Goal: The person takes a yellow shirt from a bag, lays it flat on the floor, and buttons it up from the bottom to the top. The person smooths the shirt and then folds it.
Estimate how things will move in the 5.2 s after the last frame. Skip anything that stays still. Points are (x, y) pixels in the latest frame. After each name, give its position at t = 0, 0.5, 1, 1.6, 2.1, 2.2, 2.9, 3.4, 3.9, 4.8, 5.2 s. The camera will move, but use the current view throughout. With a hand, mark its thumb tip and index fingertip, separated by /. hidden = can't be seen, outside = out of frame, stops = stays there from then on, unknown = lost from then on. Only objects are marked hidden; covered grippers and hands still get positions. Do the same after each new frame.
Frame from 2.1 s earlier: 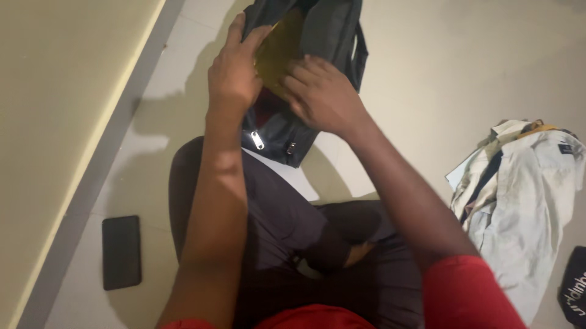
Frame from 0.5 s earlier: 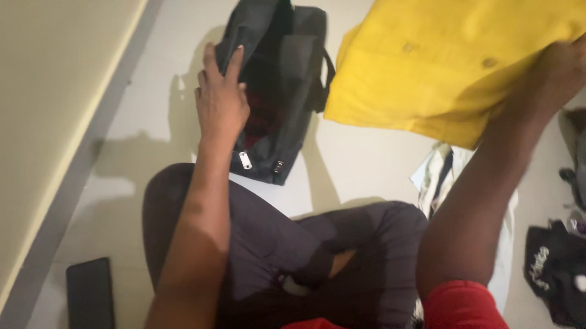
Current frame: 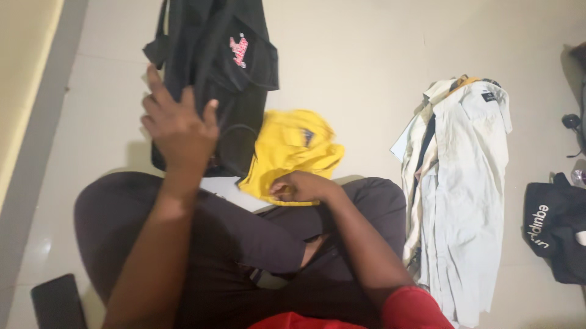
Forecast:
yellow button-up shirt: (291, 157) (275, 158) (274, 160) (275, 163) (268, 149) (267, 151) (275, 165) (267, 162) (274, 152) (248, 120) (235, 140)
black backpack: (215, 82) (185, 58) (147, 48) (153, 34) (158, 22) stops
left hand: (215, 105)/(187, 95) (133, 36)/(104, 15) (178, 91)/(148, 82) (265, 141)/(253, 119) (243, 139)/(226, 120) (242, 140)/(230, 119) (279, 153)/(269, 128) (264, 139)/(256, 123) (281, 151)/(281, 124) (252, 126)/(254, 85) (240, 148)/(246, 111)
right hand: (282, 200)/(276, 191) (275, 173)/(279, 167) (277, 178)/(285, 175) (303, 155)/(320, 145) (296, 140)/(304, 127) (298, 148)/(301, 133) (324, 118)/(330, 110) (301, 161)/(306, 141) (288, 139)/(287, 119) (290, 147)/(276, 144) (286, 153)/(274, 141)

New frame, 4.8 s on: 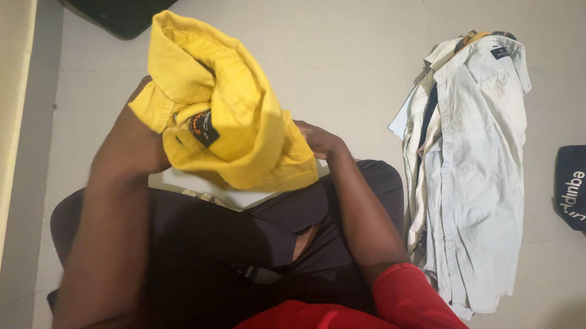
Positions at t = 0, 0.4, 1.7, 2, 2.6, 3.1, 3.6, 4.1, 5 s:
yellow button-up shirt: (229, 114) (217, 138) (228, 85) (257, 109) (260, 90) (262, 89) (258, 92) (259, 85) (278, 78)
left hand: (217, 124)/(215, 78) (207, 150)/(208, 109) unknown
right hand: (283, 138)/(270, 135) (279, 144)/(268, 133) (287, 148)/(281, 140) (318, 113)/(325, 97) (318, 122)/(324, 114) (279, 132)/(285, 110) (275, 140)/(283, 129) (298, 127)/(297, 125) (281, 127)/(296, 114)

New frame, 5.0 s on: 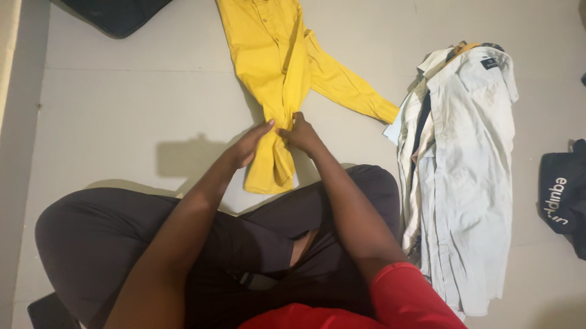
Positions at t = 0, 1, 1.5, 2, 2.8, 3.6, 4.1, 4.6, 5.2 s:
yellow button-up shirt: (277, 80) (276, 84) (272, 83) (259, 90) (250, 89) (261, 91) (257, 90) (260, 94) (264, 86)
left hand: (271, 122)/(282, 125) (264, 135)/(268, 120) (236, 115)/(241, 110) (148, 112)/(127, 96) (221, 121)/(215, 89) (226, 111)/(211, 110) (194, 115)/(194, 110) (208, 89)/(193, 73) (211, 27)/(193, 10)
right hand: (280, 130)/(294, 117) (285, 129)/(287, 118) (303, 117)/(303, 108) (293, 117)/(307, 125) (327, 80)/(337, 70) (301, 100)/(313, 95) (334, 105)/(333, 103) (301, 118)/(305, 97) (284, 103)/(297, 75)

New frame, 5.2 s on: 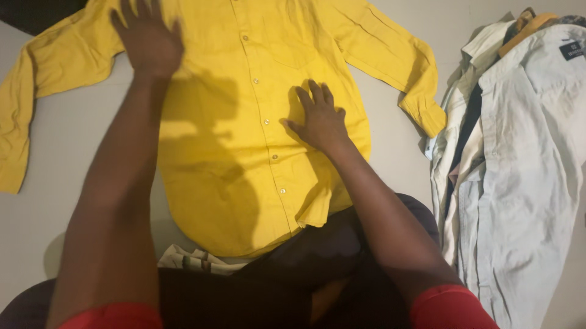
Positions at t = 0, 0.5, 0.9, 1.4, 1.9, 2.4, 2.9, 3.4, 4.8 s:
yellow button-up shirt: (256, 101) (250, 84) (250, 93) (254, 95) (254, 114) (262, 114) (267, 117) (263, 111) (261, 115)
left hand: (177, 21)/outside (352, 24)/(345, 13) (368, 15)/(357, 19) (212, 137)/(191, 104) (186, 161)/(133, 150) (173, 180)/(150, 167) (260, 216)/(232, 157) (280, 143)/(259, 111) (263, 210)/(239, 175)
right hand: (284, 126)/(298, 87) (267, 139)/(268, 122) (265, 140)/(266, 119) (257, 138)/(255, 102) (343, 151)/(352, 144) (367, 145)/(385, 130) (315, 208)/(313, 144) (296, 211)/(307, 199) (324, 201)/(328, 182)

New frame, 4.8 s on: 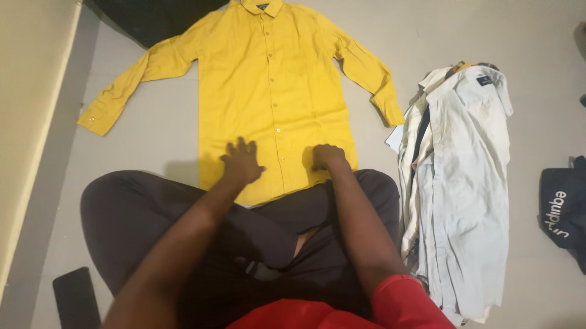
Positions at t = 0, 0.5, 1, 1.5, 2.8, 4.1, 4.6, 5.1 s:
left hand: (265, 169)/(251, 141) (276, 154)/(270, 141) (276, 150)/(274, 145) (278, 153)/(276, 150) (280, 157)/(279, 154) (279, 154)/(279, 155) stops
right hand: (314, 171)/(319, 159) (307, 170)/(313, 165) (281, 161)/(292, 156) (280, 158)/(288, 153) (284, 154)/(289, 156) (285, 156)/(287, 150) (285, 155)/(287, 150) (310, 117)/(321, 108)

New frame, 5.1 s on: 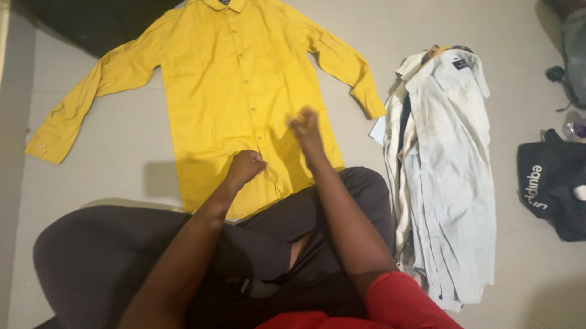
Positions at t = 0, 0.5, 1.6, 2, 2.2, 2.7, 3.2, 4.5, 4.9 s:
right hand: (292, 122)/(303, 111) (266, 179)/(271, 171) (268, 162)/(269, 163) (268, 161)/(272, 162) (266, 161)/(271, 161) (267, 162)/(270, 160) (265, 162)/(271, 161) (266, 163)/(270, 164) (269, 160)/(270, 162)

